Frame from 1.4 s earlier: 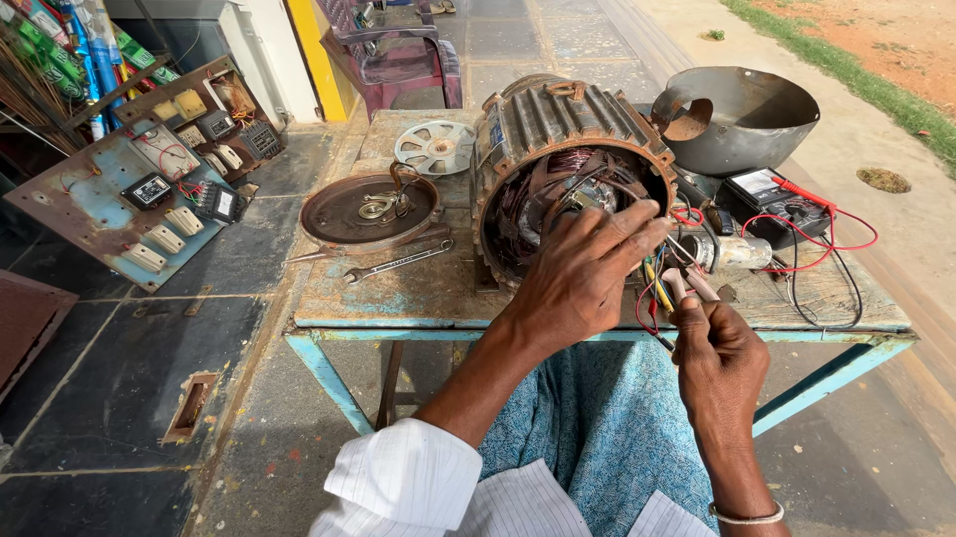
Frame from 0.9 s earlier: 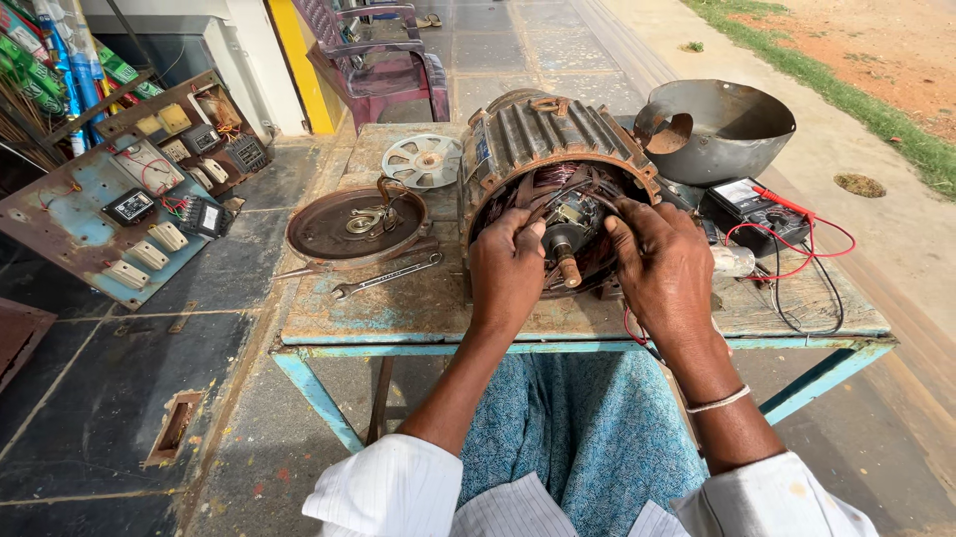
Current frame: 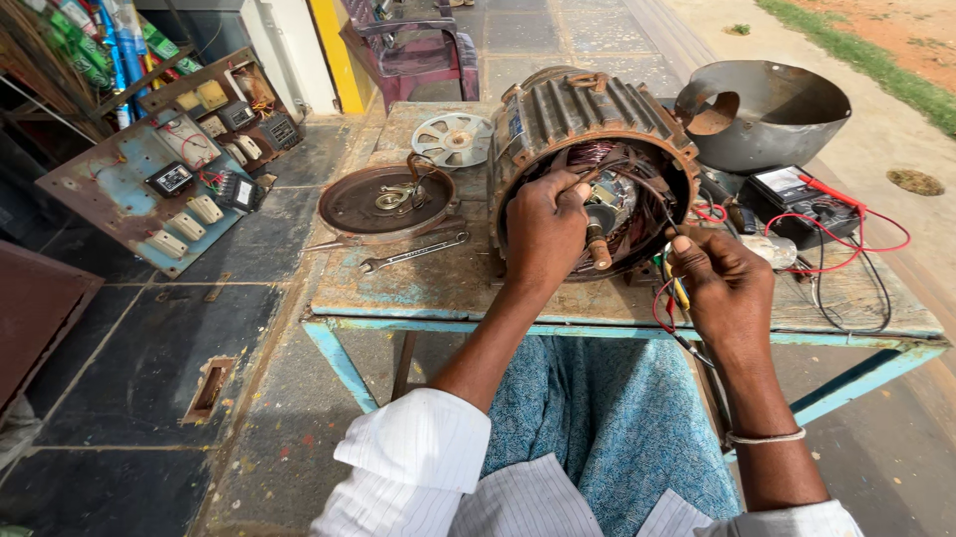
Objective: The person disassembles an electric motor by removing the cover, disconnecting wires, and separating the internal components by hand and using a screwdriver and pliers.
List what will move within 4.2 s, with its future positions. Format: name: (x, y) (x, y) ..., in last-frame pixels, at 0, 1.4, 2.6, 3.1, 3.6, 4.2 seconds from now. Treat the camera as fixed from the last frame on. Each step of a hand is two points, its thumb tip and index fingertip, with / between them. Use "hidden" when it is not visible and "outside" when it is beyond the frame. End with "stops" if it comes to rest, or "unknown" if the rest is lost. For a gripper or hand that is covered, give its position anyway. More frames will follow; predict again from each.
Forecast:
round rusty motor end cover: (387, 201) (404, 196) (396, 148) (495, 356) (589, 403) (609, 397)
black motor lead wire with brown sleeve: (659, 201) (680, 194) (680, 194) (680, 194) hidden hidden
left hand: (582, 183)/(589, 184) (414, 243)/(409, 214) (382, 153)/(340, 147) (472, 359)/(438, 354) (652, 484)/(635, 475) (550, 358)/(538, 340)
right hand: (674, 245)/(669, 235) (580, 321)/(585, 316) (675, 282)/(665, 290) (541, 405)/(511, 370) (687, 394)/(619, 388) (675, 370)/(624, 351)

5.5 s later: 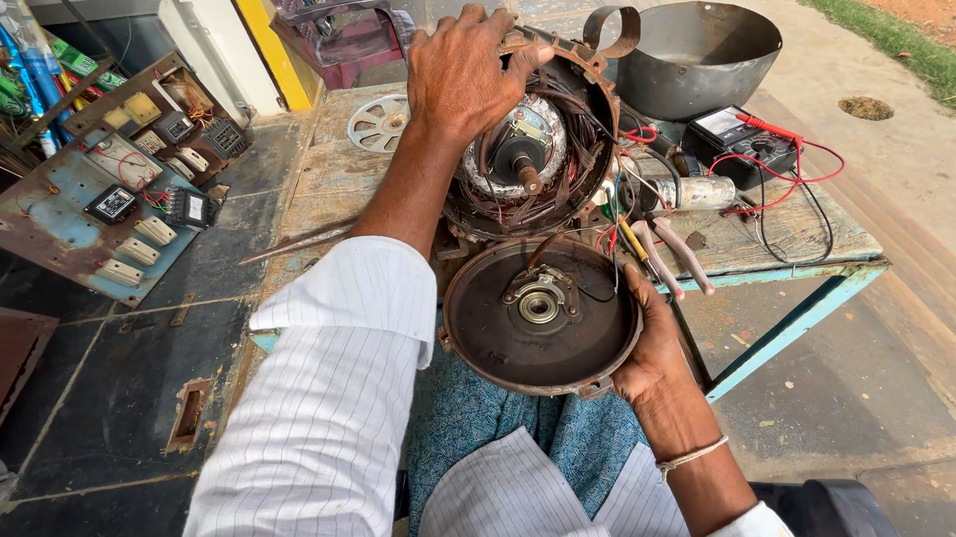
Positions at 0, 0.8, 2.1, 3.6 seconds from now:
round rusty motor end cover: (541, 315) (537, 310) (545, 332) (556, 331)
left hand: (545, 52)/(506, 21) (544, 55)/(509, 13) (544, 53)/(511, 17) (553, 73)/(518, 27)
right hand: (631, 269)/(603, 269) (626, 283)/(601, 278) (626, 323)/(612, 328) (593, 376)/(579, 357)

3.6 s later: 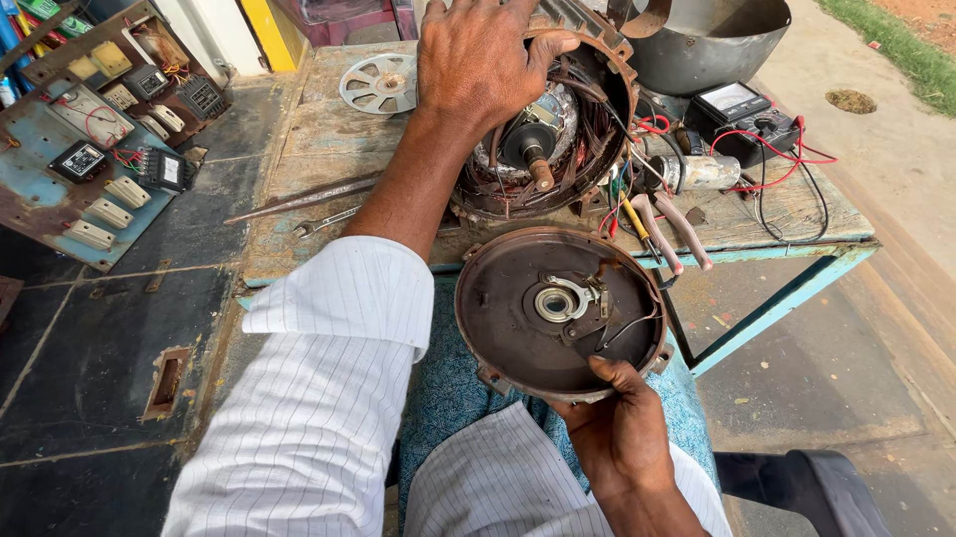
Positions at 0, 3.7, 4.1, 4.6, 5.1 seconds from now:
ribbed electric motor: (535, 113) (535, 105) (532, 99) (527, 103) (511, 89)
round rusty motor end cover: (559, 313) (564, 269) (552, 266) stops
left hand: (570, 41)/outside (547, 11)/(528, 19) (557, 12)/outside (550, 36)/outside (589, 117)/(615, 105)
right hand: (596, 359)/(581, 340) (542, 302)/(532, 287) (521, 297)/(513, 295) (563, 328)/(554, 360) (559, 244)/(565, 216)

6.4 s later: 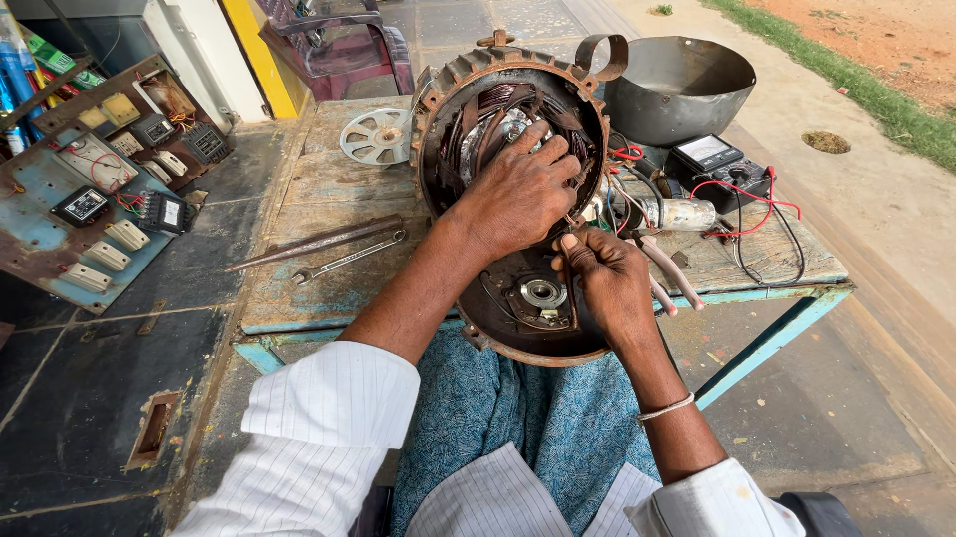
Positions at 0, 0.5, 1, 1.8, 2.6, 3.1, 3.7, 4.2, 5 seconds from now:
round rusty motor end cover: (541, 301) (541, 301) (541, 301) (541, 301) (541, 301) (541, 301) (541, 301) (550, 315) (558, 275)
black motor lead wire with brown sleeve: hidden hidden (575, 184) (566, 168) (560, 169) (554, 162) (584, 158) stops
left hand: (563, 202)/(551, 209) (559, 192)/(577, 181) (551, 224)/(553, 189) (571, 248)/(592, 251) (579, 253)/(579, 245) (561, 258)/(578, 270) (578, 305)/(563, 288) (601, 322)/(559, 339) (595, 242)/(552, 284)
right hand: (566, 238)/(556, 247) (568, 253)/(565, 263) (591, 229)/(592, 222) (583, 202)/(589, 206) (581, 210)/(578, 212) (584, 209)/(581, 205) (618, 350)/(629, 324) (626, 371)/(622, 346) (669, 316)/(638, 314)

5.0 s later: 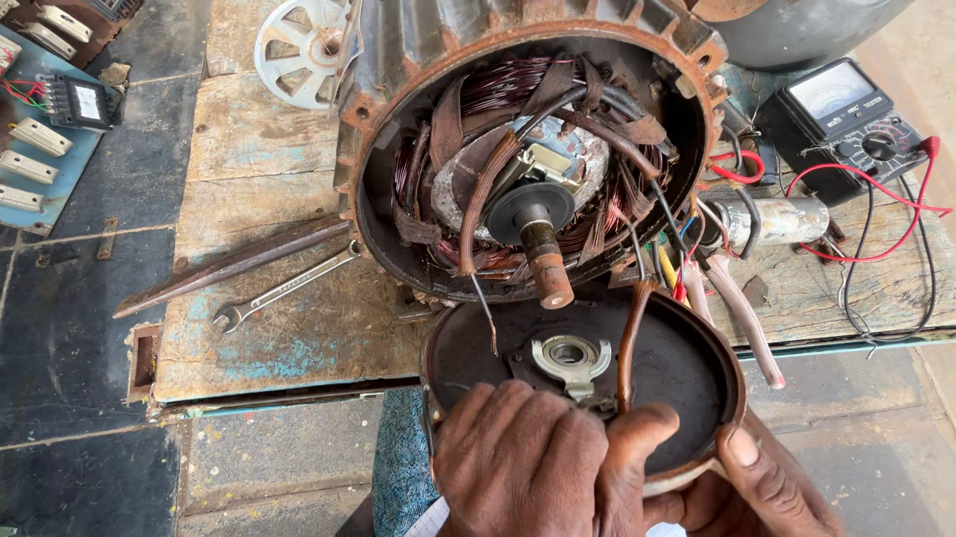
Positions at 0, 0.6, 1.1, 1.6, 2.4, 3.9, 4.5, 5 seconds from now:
round rusty motor end cover: (583, 380) (592, 405) (597, 410) (577, 391) (582, 360) (588, 369) stops
black motor lead wire with brown sleeve: (665, 204) (665, 204) (665, 204) (665, 204) (665, 204) (732, 218) (706, 261) (696, 261)
left hand: (668, 418)/(575, 474) (666, 490)/(575, 506) (654, 468)/(574, 500) (651, 387)/(555, 446) (771, 337)/(690, 361) (700, 423)/(694, 342) (711, 405)/(705, 347) (682, 420)/(708, 309)
right hand: (750, 445)/(688, 383) (719, 470)/(733, 419) (751, 462)/(741, 423) (796, 459)/(732, 411) (665, 401)/(710, 392) (835, 312)/(775, 270) (750, 350)/(742, 325) (757, 350)/(760, 304)

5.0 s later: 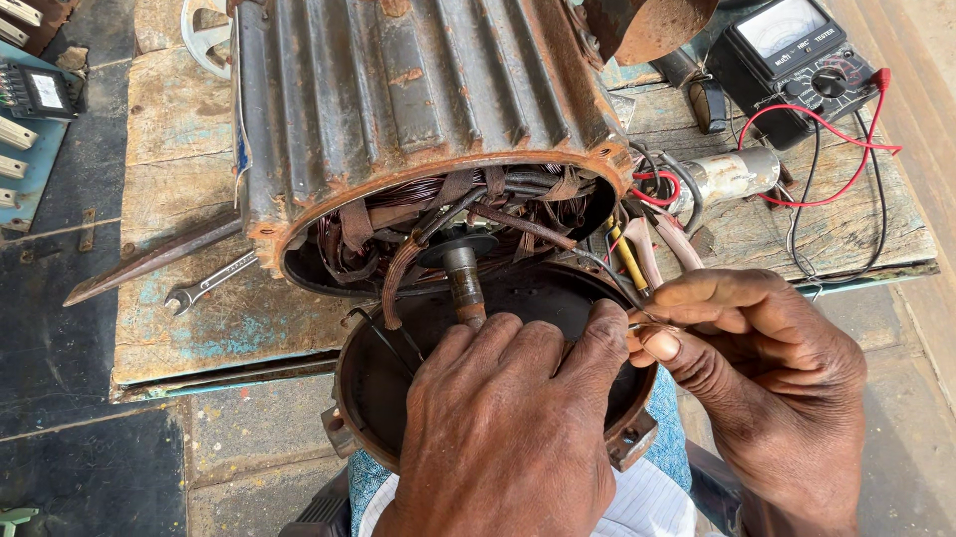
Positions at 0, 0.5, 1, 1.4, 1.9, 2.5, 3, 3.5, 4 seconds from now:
left hand: (577, 417)/(605, 309) (574, 401)/(594, 314) (577, 403)/(584, 313) (567, 386)/(584, 320) (568, 392)/(586, 311) (574, 403)/(618, 291) (576, 385)/(616, 302) (570, 380)/(614, 301) (576, 390)/(627, 321)
right hand: (657, 343)/(665, 295) (646, 348)/(665, 279) (638, 354)/(660, 296) (636, 363)/(670, 316) (628, 361)/(662, 323) (639, 363)/(680, 318) (645, 368)/(688, 329) (655, 367)/(682, 331) (619, 360)/(637, 298)

